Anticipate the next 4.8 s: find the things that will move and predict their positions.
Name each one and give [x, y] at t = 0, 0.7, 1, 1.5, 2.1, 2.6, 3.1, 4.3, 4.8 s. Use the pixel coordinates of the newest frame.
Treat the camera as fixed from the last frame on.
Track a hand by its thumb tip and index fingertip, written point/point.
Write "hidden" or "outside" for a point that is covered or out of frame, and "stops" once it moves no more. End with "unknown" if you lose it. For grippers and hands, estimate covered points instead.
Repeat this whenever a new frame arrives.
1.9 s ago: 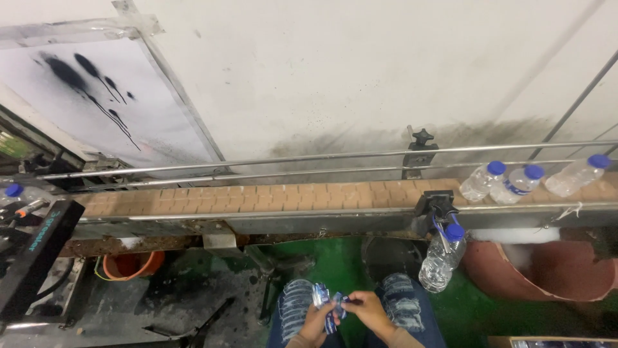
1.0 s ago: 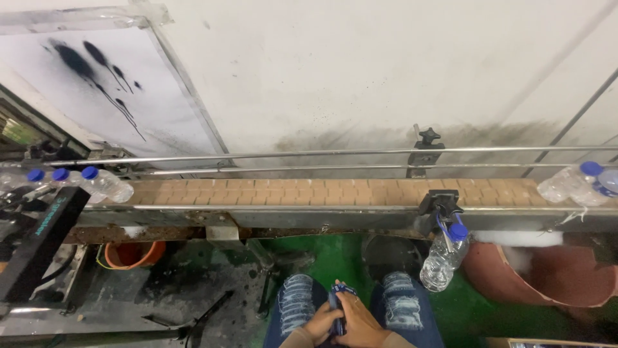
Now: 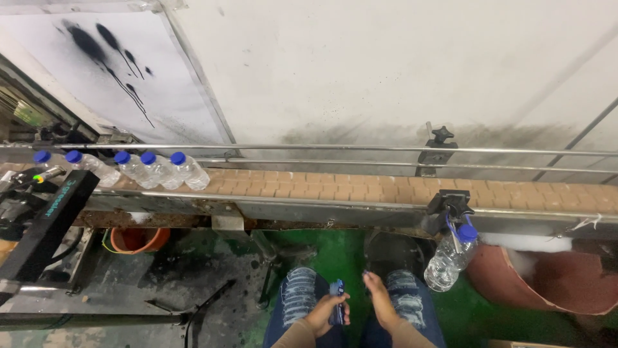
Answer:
bunch of blue label sleeves: [338, 302] [340, 302] [338, 303] [339, 303] [337, 300] [338, 299] [332, 297] [331, 296] [326, 295]
blue bottle label sleeve: [366, 278] [359, 279] [358, 280] [360, 282] [345, 188] [357, 179] [536, 184] stops
blue bottle label sleeve: hidden hidden hidden hidden hidden hidden hidden [420, 178] [548, 189]
left hand: [345, 295]/[349, 297] [350, 302]/[350, 296] [351, 301]/[349, 294] [351, 300]/[348, 295] [347, 298]/[346, 296] [347, 297]/[347, 296] [342, 291]/[340, 288] [340, 296]/[342, 291] [337, 288]/[335, 284]
right hand: [367, 275]/[366, 270] [359, 278]/[358, 275] [359, 279]/[357, 275] [359, 278]/[357, 277] [335, 196]/[332, 189] [365, 180]/[354, 170] [347, 245]/[349, 224] [422, 189]/[417, 168] [337, 281]/[342, 253]

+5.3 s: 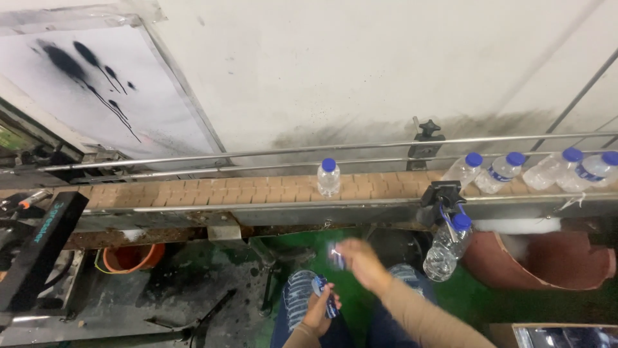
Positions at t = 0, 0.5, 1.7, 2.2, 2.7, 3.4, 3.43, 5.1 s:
blue bottle label sleeve: [335, 255] [367, 175] [511, 219] [511, 219] [511, 219] hidden hidden hidden
left hand: [328, 284]/[333, 286] [336, 287]/[335, 289] [336, 288]/[336, 290] [340, 292]/[340, 293] stops
right hand: [337, 248]/[335, 250] [365, 177]/[354, 160] [421, 185]/[422, 187] [424, 178]/[430, 187] [423, 180]/[431, 192] [426, 180]/[430, 183] [426, 180]/[429, 184] [436, 185]/[440, 194]

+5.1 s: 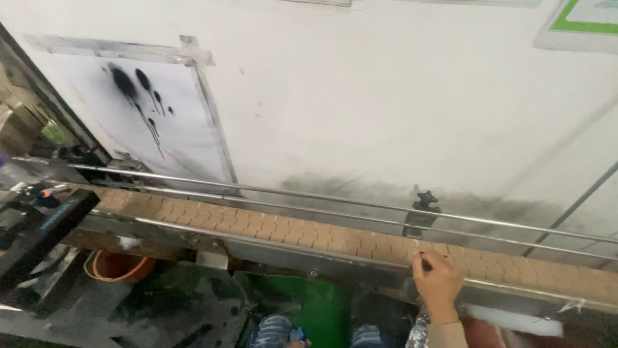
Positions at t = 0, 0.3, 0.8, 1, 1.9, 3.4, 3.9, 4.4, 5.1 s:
bunch of blue label sleeves: hidden [313, 341] [345, 347] [353, 343] [338, 341] [313, 330] outside outside outside
blue bottle label sleeve: hidden hidden hidden hidden hidden hidden hidden [318, 344] [286, 231]
right hand: [419, 255]/[422, 266] [415, 260]/[417, 267] [406, 257]/[409, 264] [408, 252]/[411, 258] [410, 254]/[418, 273] [413, 254]/[419, 274] [348, 317]/[351, 306] outside [326, 220]/[322, 204]

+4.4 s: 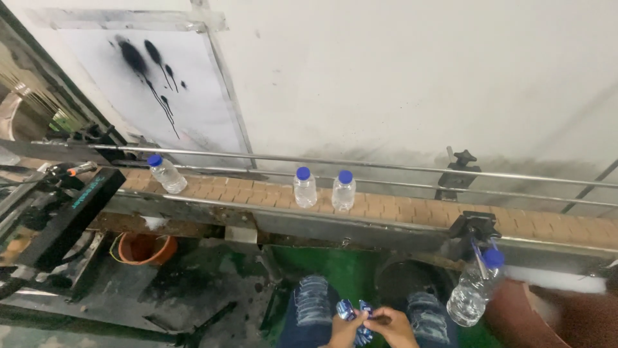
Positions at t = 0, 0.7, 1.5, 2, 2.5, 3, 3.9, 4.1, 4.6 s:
blue bottle label sleeve: [366, 309] [354, 184] [471, 203] [471, 203] [471, 203] [471, 203] hidden hidden hidden
blue bottle label sleeve: hidden hidden hidden hidden [366, 311] [379, 301] [358, 307] stops
left hand: [366, 311]/[361, 313] [362, 316]/[367, 313] [359, 307]/[357, 310] [365, 308]/[364, 311] [356, 301]/[357, 301] [363, 305]/[363, 311] [361, 313]/[362, 313] [359, 314]/[364, 311] [356, 310]/[356, 309]
right hand: [364, 321]/[367, 318] [359, 189]/[354, 173] [374, 308]/[370, 301] [365, 306]/[356, 309] [367, 303]/[369, 308] [386, 292]/[385, 293] [360, 303]/[360, 310] [360, 308]/[360, 308] [359, 312]/[358, 311]

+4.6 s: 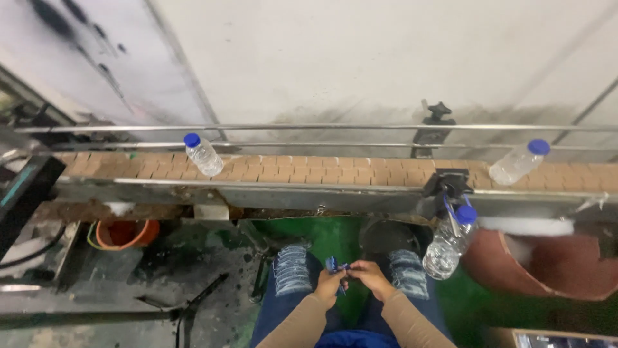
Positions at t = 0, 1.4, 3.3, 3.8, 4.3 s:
bunch of blue label sleeves: [335, 272] [337, 278] hidden [344, 287] [350, 282]
blue bottle label sleeve: [345, 268] [345, 148] outside stops
right hand: [348, 271]/[347, 271] [324, 147]/[328, 150] [368, 306]/[374, 298] [359, 265]/[358, 257] [362, 261]/[361, 259]

